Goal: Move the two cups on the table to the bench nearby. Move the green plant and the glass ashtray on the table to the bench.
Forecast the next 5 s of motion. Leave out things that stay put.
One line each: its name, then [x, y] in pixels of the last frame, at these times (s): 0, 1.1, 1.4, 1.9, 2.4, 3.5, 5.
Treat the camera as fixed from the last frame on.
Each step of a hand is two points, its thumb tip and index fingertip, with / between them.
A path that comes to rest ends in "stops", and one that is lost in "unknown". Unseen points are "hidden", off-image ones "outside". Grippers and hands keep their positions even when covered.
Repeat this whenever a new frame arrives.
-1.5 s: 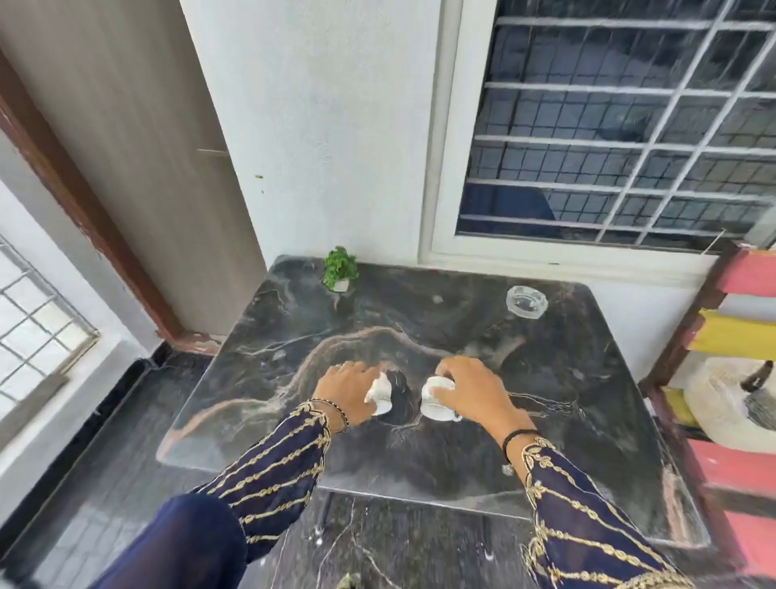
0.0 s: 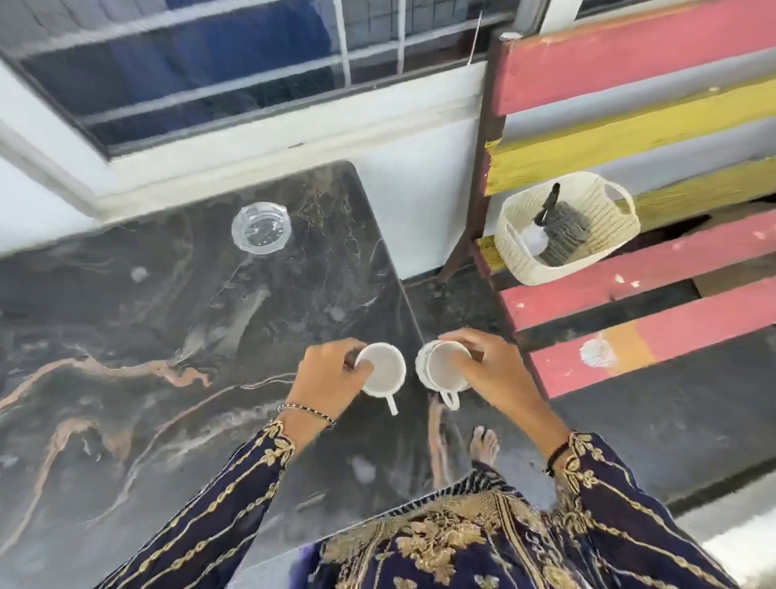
white cup: [380, 370] [567, 369] [577, 362] hidden hidden hidden [575, 362]
white cup: [444, 367] [603, 367] [611, 357] hidden hidden hidden [613, 359]
small green potted plant: outside outside outside outside outside [31, 253] [632, 267]
glass ashtray: [261, 227] [261, 227] [261, 227] [261, 227] [261, 227] [251, 227] [645, 303]
left hand: [364, 366]/[373, 354] [569, 356]/[559, 348] [577, 345]/[557, 338] [477, 281]/[465, 264] [139, 301]/[127, 287] [7, 256]/outside [628, 271]/[630, 259]
right hand: [451, 356]/[439, 345] [623, 356]/[617, 350] [622, 338]/[623, 332] [485, 285]/[476, 277] [176, 299]/[177, 293] [244, 227]/[257, 217] [663, 314]/[666, 317]

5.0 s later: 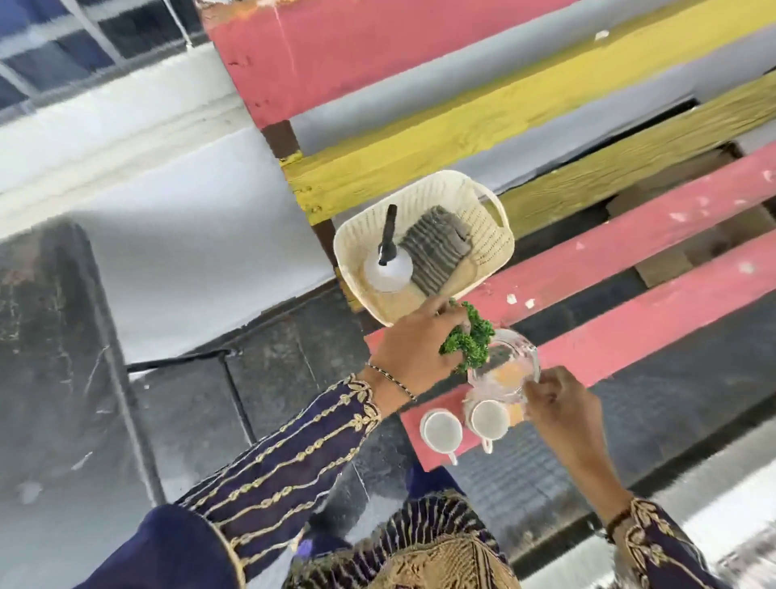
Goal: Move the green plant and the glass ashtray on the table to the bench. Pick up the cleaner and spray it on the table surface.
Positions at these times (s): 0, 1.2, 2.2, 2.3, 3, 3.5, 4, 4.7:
small green potted plant: [469, 336] [557, 282] [541, 285] [541, 285] [541, 285] [541, 285] [541, 285] hidden
glass ashtray: [504, 366] [575, 361] [562, 353] [562, 353] [562, 353] [562, 353] hidden hidden
spray bottle with black nozzle: [388, 260] [388, 260] [383, 267] [388, 265] [468, 240] [431, 252] outside outside
striped grey cloth: [435, 248] [435, 248] [435, 248] [435, 248] [423, 249] [377, 267] outside hidden
left hand: [458, 350]/[463, 329] [542, 300]/[552, 281] [368, 269]/[372, 259] [369, 265]/[371, 253] [417, 256]/[389, 263] [363, 239]/[372, 213] outside unknown
right hand: [526, 381]/[530, 386] [592, 372]/[606, 367] [373, 263]/[387, 229] [382, 261]/[393, 234] [466, 229]/[483, 202] [415, 244]/[420, 187] unknown

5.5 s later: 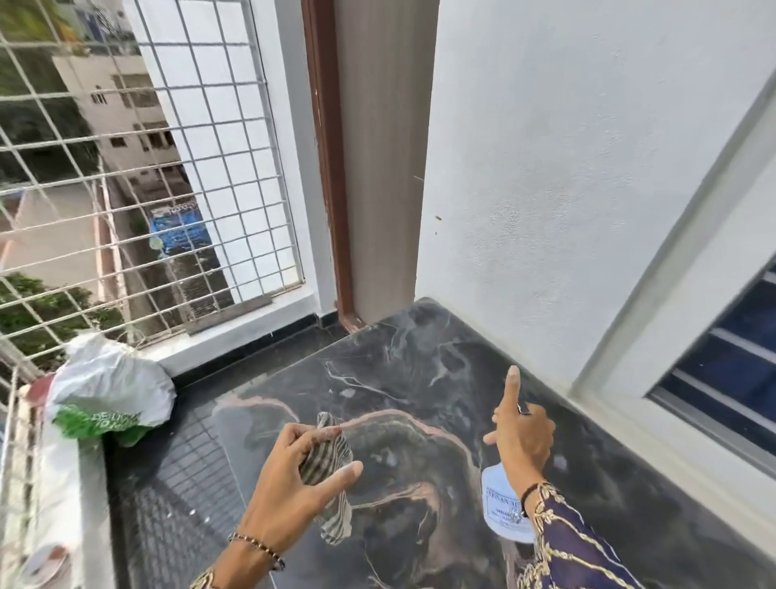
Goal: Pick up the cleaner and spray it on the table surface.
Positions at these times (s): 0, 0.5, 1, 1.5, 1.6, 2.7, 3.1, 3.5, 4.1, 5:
spray bottle with black nozzle: [508, 486] [509, 513] [421, 557] outside outside outside outside outside outside hidden
striped grey cloth: [329, 477] [275, 478] [179, 515] [137, 534] [147, 535] [399, 511] [449, 516] [453, 582] outside outside
left hand: [360, 468]/[344, 433] [309, 459]/[297, 427] [230, 487]/[223, 457] [201, 494]/[200, 466] [209, 494]/[210, 466] [421, 484]/[417, 461] [458, 490]/[456, 464] [468, 539]/[465, 511] outside outside
right hand: [517, 371]/[502, 411] [513, 384]/[497, 432] [386, 423]/[391, 472] [369, 490]/[378, 557] [391, 509]/[395, 581] [598, 458]/[588, 502] [690, 466]/[663, 515] outside outside outside

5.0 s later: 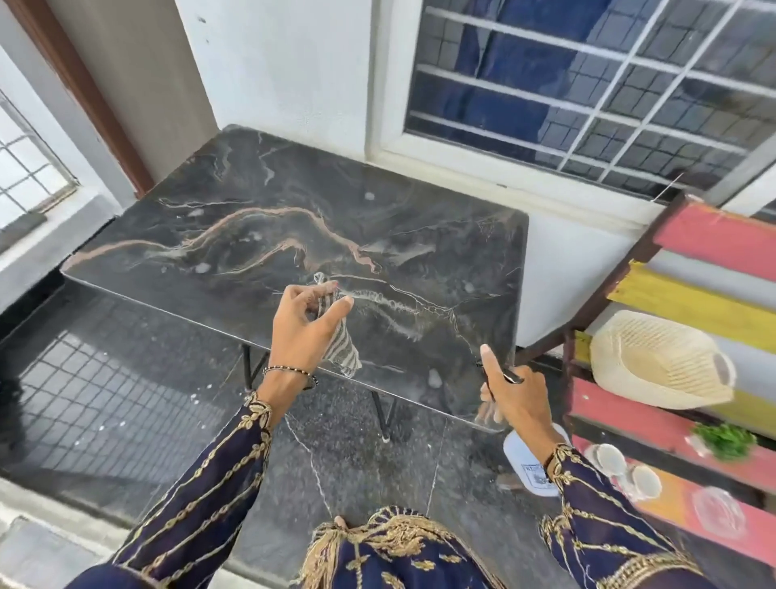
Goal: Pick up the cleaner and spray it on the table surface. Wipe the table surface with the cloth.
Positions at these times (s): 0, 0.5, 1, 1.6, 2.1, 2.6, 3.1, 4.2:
spray bottle with black nozzle: [531, 453] [575, 408] [586, 309] [595, 264] [683, 294] [644, 343] [646, 339] hidden
striped grey cloth: [336, 330] [439, 293] [511, 243] [559, 226] [627, 265] [613, 286] [608, 285] [349, 302]
left hand: [350, 296]/[340, 284] [455, 264]/[444, 254] [513, 222]/[504, 215] [562, 206]/[557, 200] [626, 248]/[627, 241] [614, 274]/[616, 267] [607, 276]/[615, 264] [313, 276]/[304, 247]
right hand: [485, 345]/[490, 387] [541, 315]/[534, 358] [557, 235]/[556, 273] [591, 193]/[571, 230] [682, 236]/[678, 263] [635, 338]/[661, 336] [655, 342]/[675, 338] [357, 273]/[357, 275]

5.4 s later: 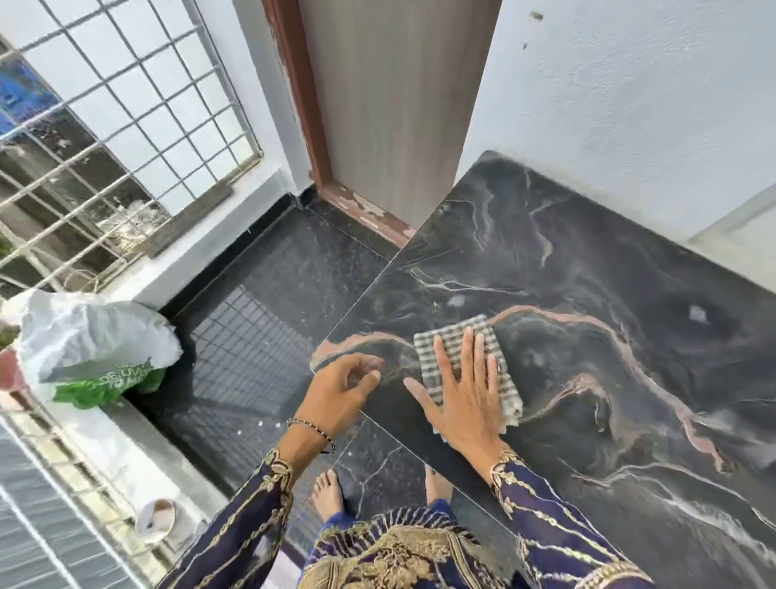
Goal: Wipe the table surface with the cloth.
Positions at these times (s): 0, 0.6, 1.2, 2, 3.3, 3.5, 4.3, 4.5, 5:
striped grey cloth: [468, 373] [441, 400] [413, 302] [504, 174] [463, 341] [443, 402] [554, 333] [574, 282] [598, 217]
left hand: [375, 373]/[381, 372] [321, 343]/[332, 339] [359, 334]/[367, 331] [442, 293]/[450, 221] [426, 335]/[428, 303] [419, 371]/[419, 330] [511, 358]/[499, 279] [525, 327]/[498, 251] [514, 326]/[491, 259]
right hand: [415, 380]/[445, 338] [414, 401]/[414, 362] [384, 323]/[373, 298] [480, 175]/[473, 157] [425, 360]/[418, 336] [409, 425]/[396, 394] [525, 348]/[510, 323] [549, 294]/[533, 271] [571, 226]/[562, 203]

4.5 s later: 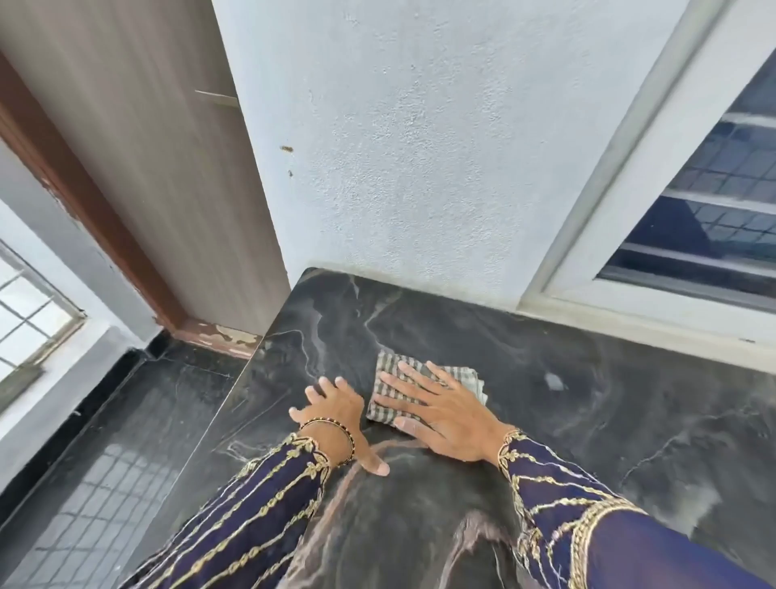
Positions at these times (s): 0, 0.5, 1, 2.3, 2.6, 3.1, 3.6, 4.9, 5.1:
striped grey cloth: [424, 393] [430, 309] [473, 338] outside [568, 551] [521, 364] [571, 353] outside outside
left hand: [385, 476]/[335, 381] [380, 471]/[337, 389] [382, 476]/[338, 410] outside outside/[479, 483] [501, 493]/[439, 389] [504, 494]/[439, 389] outside outside
right hand: [402, 418]/[380, 393] [407, 326]/[393, 304] [446, 355]/[431, 330] outside [537, 569]/[499, 525] [497, 382]/[476, 350] [544, 360]/[526, 329] outside outside

